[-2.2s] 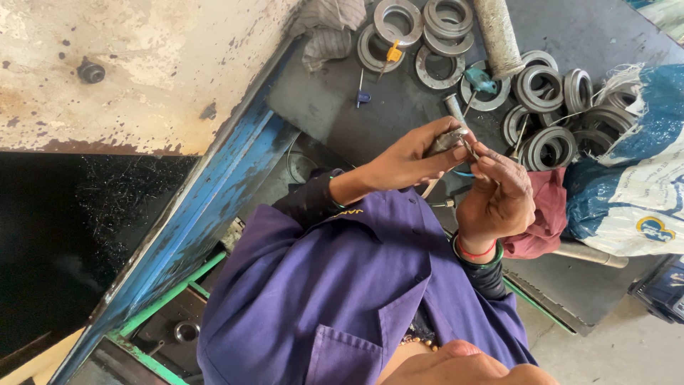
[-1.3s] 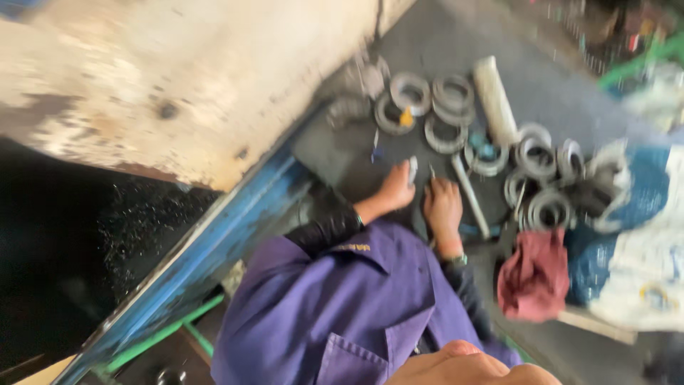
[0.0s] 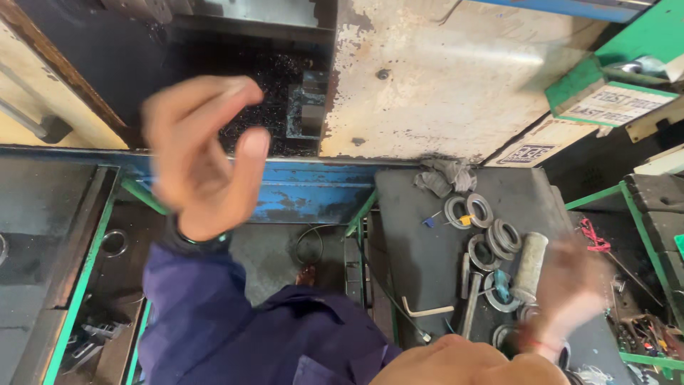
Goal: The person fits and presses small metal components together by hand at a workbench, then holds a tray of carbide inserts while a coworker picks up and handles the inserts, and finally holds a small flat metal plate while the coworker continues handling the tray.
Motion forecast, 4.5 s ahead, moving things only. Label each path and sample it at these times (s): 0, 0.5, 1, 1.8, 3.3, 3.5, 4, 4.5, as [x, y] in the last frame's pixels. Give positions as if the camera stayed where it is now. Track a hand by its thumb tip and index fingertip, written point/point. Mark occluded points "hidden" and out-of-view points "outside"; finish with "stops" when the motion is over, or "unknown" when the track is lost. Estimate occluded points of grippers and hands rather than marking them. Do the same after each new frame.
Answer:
tray of carbide inserts: hidden hidden hidden hidden [224, 367] [184, 368] [96, 383] [88, 370]
translucent plastic tray lid: hidden hidden hidden hidden [225, 372] [183, 373] outside outside
right hand: [503, 260]/[507, 257] [468, 217]/[474, 215] [463, 177]/[471, 175] [395, 81]/[402, 71] [263, 377]/[254, 354] [219, 382]/[203, 355] outside/[106, 381] outside

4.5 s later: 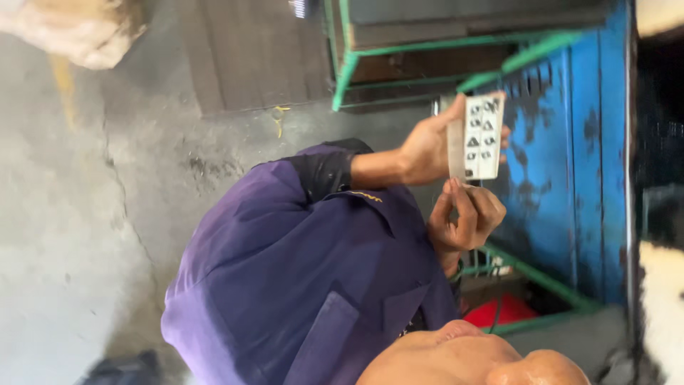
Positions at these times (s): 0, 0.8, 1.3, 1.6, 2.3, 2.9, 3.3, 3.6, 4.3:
tray of carbide inserts: [483, 136] [567, 306] outside outside outside outside outside outside outside
translucent plastic tray lid: [456, 150] [480, 345] outside outside outside outside outside stops
left hand: [459, 92]/[506, 99] [585, 263]/[602, 302] outside outside outside outside outside outside outside
right hand: [454, 182]/[460, 184] [463, 355]/[469, 363] outside outside outside outside outside outside outside

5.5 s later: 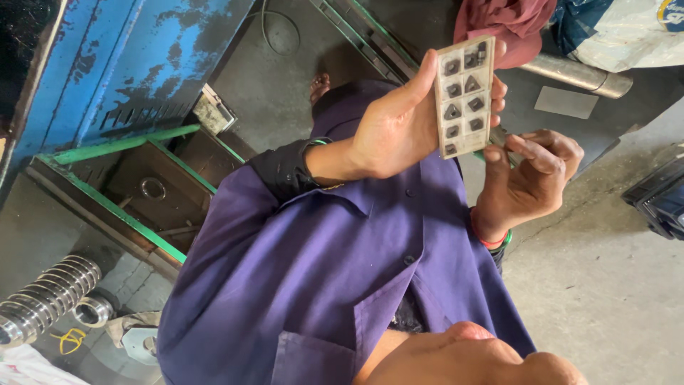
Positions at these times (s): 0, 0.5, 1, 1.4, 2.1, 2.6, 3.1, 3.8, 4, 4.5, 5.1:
tray of carbide inserts: [465, 96] [460, 97] [459, 97] [460, 97] [455, 99] [448, 98] [475, 92] outside outside outside outside
left hand: [426, 55]/[488, 63] [423, 58]/[479, 64] [424, 62]/[479, 67] [426, 62]/[481, 68] [420, 69]/[476, 64] [413, 70]/[468, 60] [446, 52]/[503, 51] outside outside outside [169, 1]/outside
right hand: [481, 140]/[513, 142] [478, 155]/[491, 158] [439, 159]/[457, 150] [435, 157]/[456, 148] [437, 151]/[451, 140] [438, 147]/[450, 138] [451, 145]/[470, 139] [469, 15]/outside outside outside outside

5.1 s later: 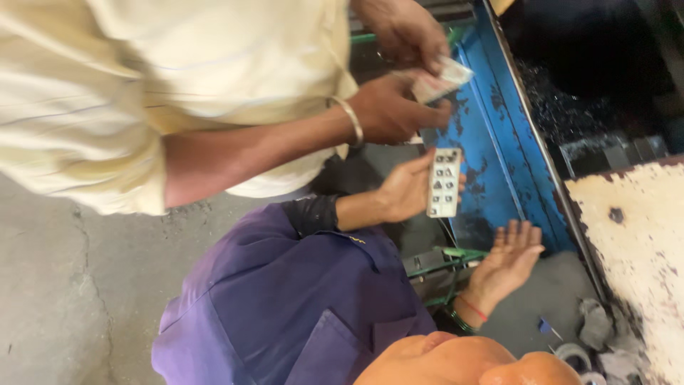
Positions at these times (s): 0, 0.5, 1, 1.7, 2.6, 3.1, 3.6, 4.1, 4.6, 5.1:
tray of carbide inserts: [444, 183] [459, 206] [462, 215] [459, 227] [461, 229] [457, 231] [456, 230] [462, 240] [457, 261] [455, 268]
left hand: [432, 148]/[462, 160] [451, 170]/[480, 192] [457, 177]/[485, 199] [457, 188]/[483, 214] [458, 192]/[484, 216] [454, 193]/[481, 215] [454, 192]/[480, 215] [460, 201]/[483, 228] [457, 222]/[482, 251] [457, 231]/[481, 259]
right hand: [540, 251]/[536, 224] [529, 286]/[500, 240] [519, 287]/[494, 245] [597, 347]/[612, 313] [499, 292]/[492, 250] [492, 292]/[485, 250] [494, 292]/[485, 250] [494, 311]/[502, 274] [473, 318]/[462, 292] [474, 318]/[462, 296]

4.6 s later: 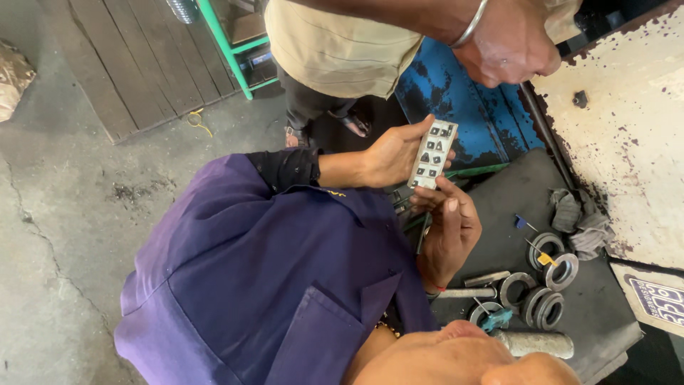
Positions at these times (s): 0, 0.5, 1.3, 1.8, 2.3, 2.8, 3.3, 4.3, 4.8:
tray of carbide inserts: [433, 155] [432, 163] [402, 126] [390, 158] [389, 180] [376, 174] [368, 169] [361, 174] [365, 169]
left hand: [428, 114]/[456, 140] [428, 124]/[456, 148] [392, 90]/[420, 112] [392, 120]/[412, 145] [394, 144]/[415, 170] [377, 135]/[402, 162] [366, 130]/[392, 155] [360, 135]/[386, 160] [363, 132]/[386, 156]
right hand: [455, 199]/[442, 179] [456, 200]/[442, 183] [407, 145]/[396, 135] [419, 193]/[418, 183] [380, 205]/[402, 196] [373, 197]/[391, 186] [360, 194]/[387, 181] [369, 198]/[378, 188] [376, 196]/[382, 185]

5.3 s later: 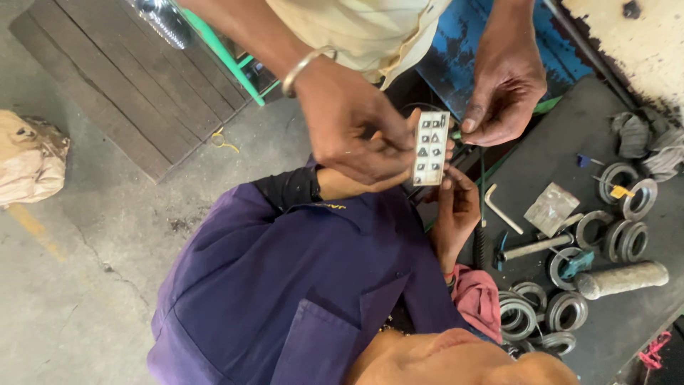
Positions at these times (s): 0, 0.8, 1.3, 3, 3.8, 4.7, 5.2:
tray of carbide inserts: [431, 149] [420, 139] [429, 134] [423, 144] [423, 151] [401, 153] [412, 150]
left hand: [421, 130]/[442, 139] [378, 140]/[373, 140] [387, 137]/[388, 138] [451, 93]/[461, 108] [433, 108]/[460, 120] [383, 114]/[425, 125] [391, 113]/[433, 122]
right hand: [448, 181]/[448, 170] [436, 181]/[437, 170] [438, 181]/[440, 173] [428, 186]/[430, 178] [426, 188]/[427, 182] [411, 195]/[413, 187] [418, 190]/[419, 185]

